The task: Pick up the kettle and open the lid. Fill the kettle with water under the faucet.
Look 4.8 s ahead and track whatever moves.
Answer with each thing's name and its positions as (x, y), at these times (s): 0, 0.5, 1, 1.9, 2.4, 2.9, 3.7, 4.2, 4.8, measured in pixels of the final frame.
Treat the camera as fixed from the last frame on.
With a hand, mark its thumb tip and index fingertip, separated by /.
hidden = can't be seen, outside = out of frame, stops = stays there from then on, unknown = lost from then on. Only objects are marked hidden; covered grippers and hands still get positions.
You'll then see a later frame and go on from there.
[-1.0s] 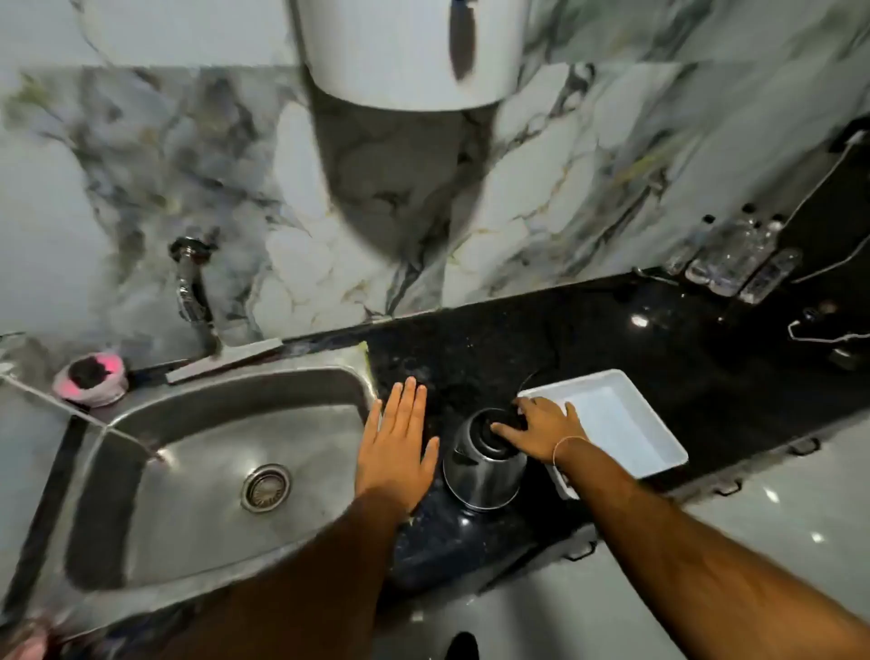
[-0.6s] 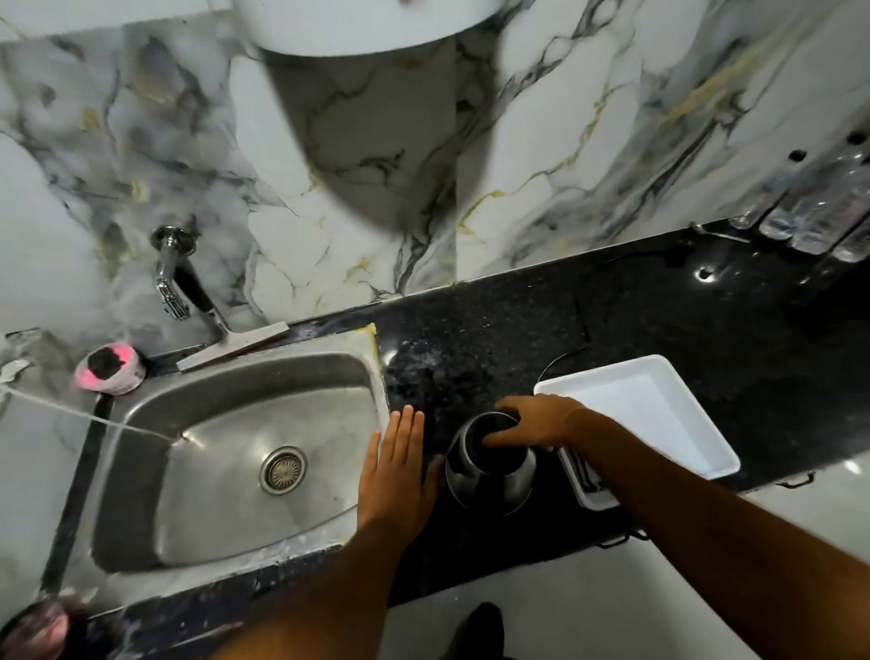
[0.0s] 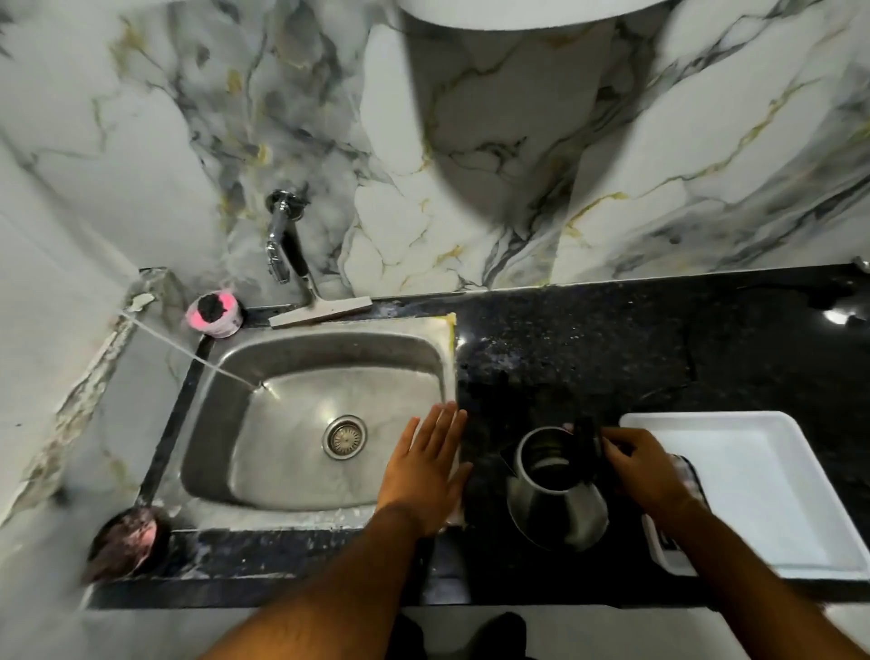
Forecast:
steel electric kettle with black lid: (559, 490) (447, 426) (325, 347) (304, 330) (309, 326) (303, 324) (305, 325) (301, 325) (352, 353)
left hand: (468, 462)/(457, 411) (288, 289)/(267, 298) (299, 267)/(283, 277) (287, 270)/(293, 273) (285, 279)/(293, 276) (284, 275)/(295, 271) (287, 278)/(297, 274) (300, 264)/(284, 272) (292, 309)/(294, 297)
right hand: (585, 437)/(574, 449) (488, 378)/(484, 388) (351, 312)/(359, 325) (328, 291)/(347, 311) (331, 291)/(352, 311) (325, 289)/(348, 310) (329, 292)/(350, 309) (322, 288)/(347, 309) (392, 318)/(407, 347)

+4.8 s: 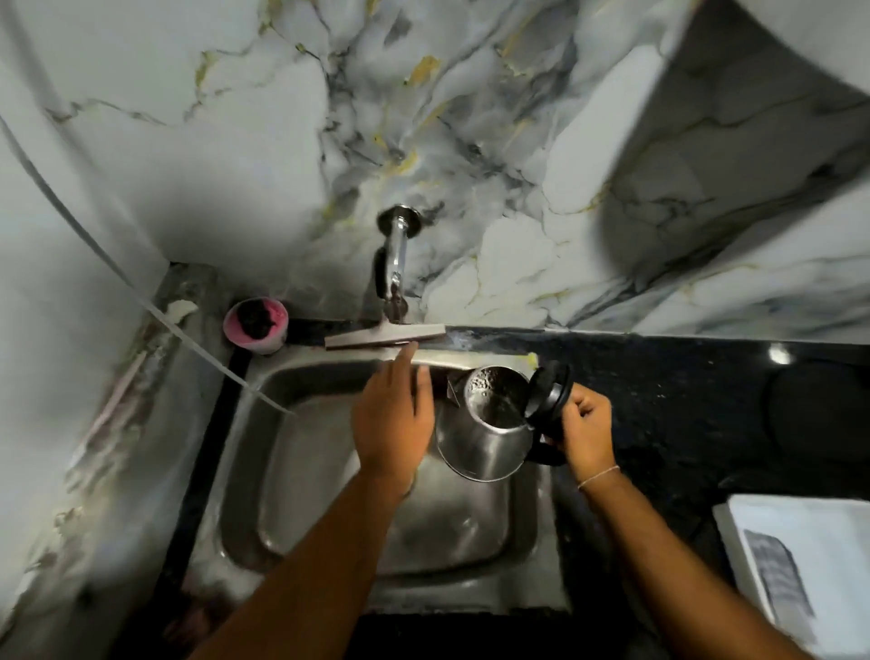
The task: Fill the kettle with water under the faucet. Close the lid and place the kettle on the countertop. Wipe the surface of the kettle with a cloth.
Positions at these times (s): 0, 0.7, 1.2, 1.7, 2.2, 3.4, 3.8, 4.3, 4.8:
steel electric kettle with black lid: (488, 425) (754, 590) (751, 610) (733, 611) (734, 614) (757, 630) (717, 618) (716, 614) (730, 618)
checkered cloth: (779, 580) (779, 580) (779, 580) (779, 580) (779, 580) outside (771, 657) outside (692, 650)
left hand: (422, 367)/(413, 345) (643, 537)/(624, 484) (663, 605)/(653, 536) (669, 613)/(669, 548) (654, 593)/(660, 534) (830, 592)/(799, 576) (794, 574)/(764, 578) (790, 568)/(749, 569) (789, 566)/(752, 572)
right hand: (554, 395)/(556, 425) (845, 563)/(813, 589) (808, 565)/(781, 587) (780, 582)/(777, 593) (748, 598)/(758, 573) outside (754, 644)/(778, 643) (742, 655)/(755, 652) (718, 658)/(736, 655)

